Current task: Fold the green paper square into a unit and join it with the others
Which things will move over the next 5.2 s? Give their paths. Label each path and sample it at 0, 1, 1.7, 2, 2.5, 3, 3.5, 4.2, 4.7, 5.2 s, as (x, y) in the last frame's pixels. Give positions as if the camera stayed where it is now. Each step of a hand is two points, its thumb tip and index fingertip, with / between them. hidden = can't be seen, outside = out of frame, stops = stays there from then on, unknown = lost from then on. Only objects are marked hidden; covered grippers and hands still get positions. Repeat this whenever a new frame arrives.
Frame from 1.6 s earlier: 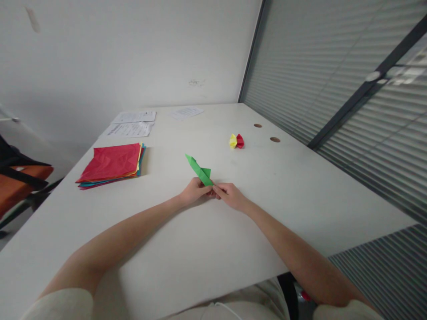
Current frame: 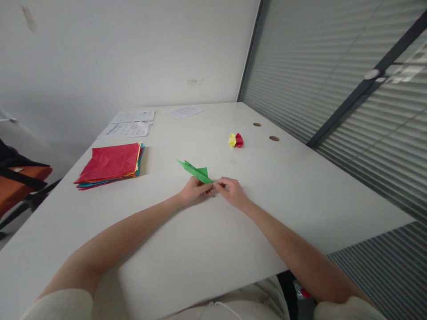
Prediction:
green folded paper unit: (197, 173) (198, 171) (199, 172) (199, 172) (197, 173) (200, 169) (209, 196) (202, 176) (196, 172) (214, 175)
left hand: (215, 185)/(212, 189) (210, 182)/(211, 186) (212, 181)/(212, 186) (213, 182)/(212, 187) (215, 187)/(212, 189) (199, 165)/(204, 170) (218, 192)/(221, 192) (215, 182)/(214, 183) (212, 181)/(213, 180) (218, 192)/(219, 195)
right hand: (214, 184)/(216, 191) (216, 182)/(218, 188) (215, 182)/(217, 188) (216, 182)/(218, 189) (216, 182)/(218, 190) (214, 182)/(218, 191) (217, 181)/(218, 182) (214, 181)/(220, 183) (210, 185)/(215, 188) (215, 181)/(215, 182)

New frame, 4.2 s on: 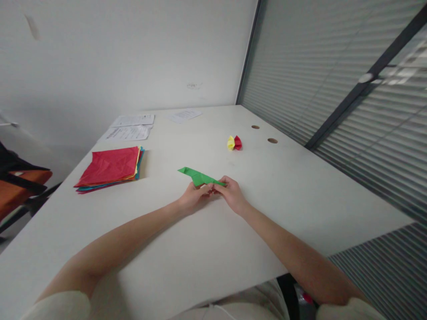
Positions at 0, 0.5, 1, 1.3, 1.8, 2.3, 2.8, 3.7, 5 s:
green folded paper unit: (201, 179) (195, 175) (213, 178) (229, 172) (229, 173) (226, 175) (229, 180) stops
left hand: (214, 185)/(213, 186) (211, 184)/(212, 182) (217, 195)/(218, 197) (211, 185)/(214, 176) (213, 191)/(216, 178) (211, 189)/(215, 186) (212, 184)/(210, 184) (213, 184)/(207, 187) (212, 185)/(211, 185)
right hand: (213, 184)/(219, 186) (209, 188)/(214, 190) (214, 183)/(214, 185) (224, 175)/(225, 178) (221, 179)/(221, 184) (218, 182)/(218, 187) (215, 186)/(217, 191) stops

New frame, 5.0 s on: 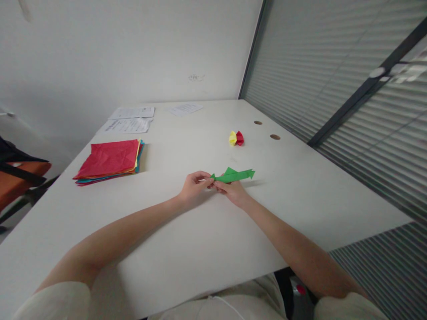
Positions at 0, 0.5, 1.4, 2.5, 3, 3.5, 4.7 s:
left hand: (214, 180)/(212, 180) (213, 178)/(210, 178) (214, 181)/(208, 182) (213, 179)/(209, 181) (212, 177)/(211, 174) (214, 180)/(213, 175) (208, 173)/(208, 181)

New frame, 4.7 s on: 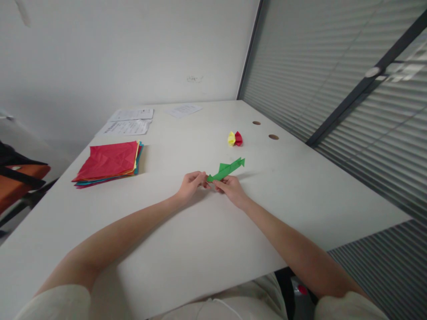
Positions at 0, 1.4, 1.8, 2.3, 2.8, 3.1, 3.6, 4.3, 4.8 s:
left hand: (207, 173)/(207, 182) (213, 182)/(209, 181) stops

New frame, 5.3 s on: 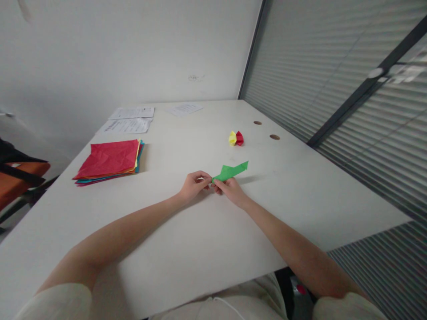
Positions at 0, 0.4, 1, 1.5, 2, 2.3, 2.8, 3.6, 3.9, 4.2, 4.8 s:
green folded paper unit: (228, 172) (228, 174) (228, 172) (226, 169) (228, 171) (227, 172) (229, 170) (216, 190) (217, 203) (211, 197) (205, 200)
left hand: (214, 180)/(211, 181) (214, 180)/(211, 182) (214, 179)/(213, 181) (213, 179)/(211, 180) (213, 180)/(211, 180) (213, 180)/(211, 179) (211, 177)/(212, 177) (210, 173)/(209, 170) (217, 187)/(218, 178) (215, 184)/(217, 176) (217, 184)/(219, 182)
right hand: (213, 180)/(212, 188) (211, 182)/(214, 190) (212, 181)/(213, 188) (213, 181)/(214, 182) (211, 183)/(213, 184) (214, 178)/(216, 188) (216, 175)/(217, 186) (226, 171)/(220, 165) (217, 184)/(214, 180) stops

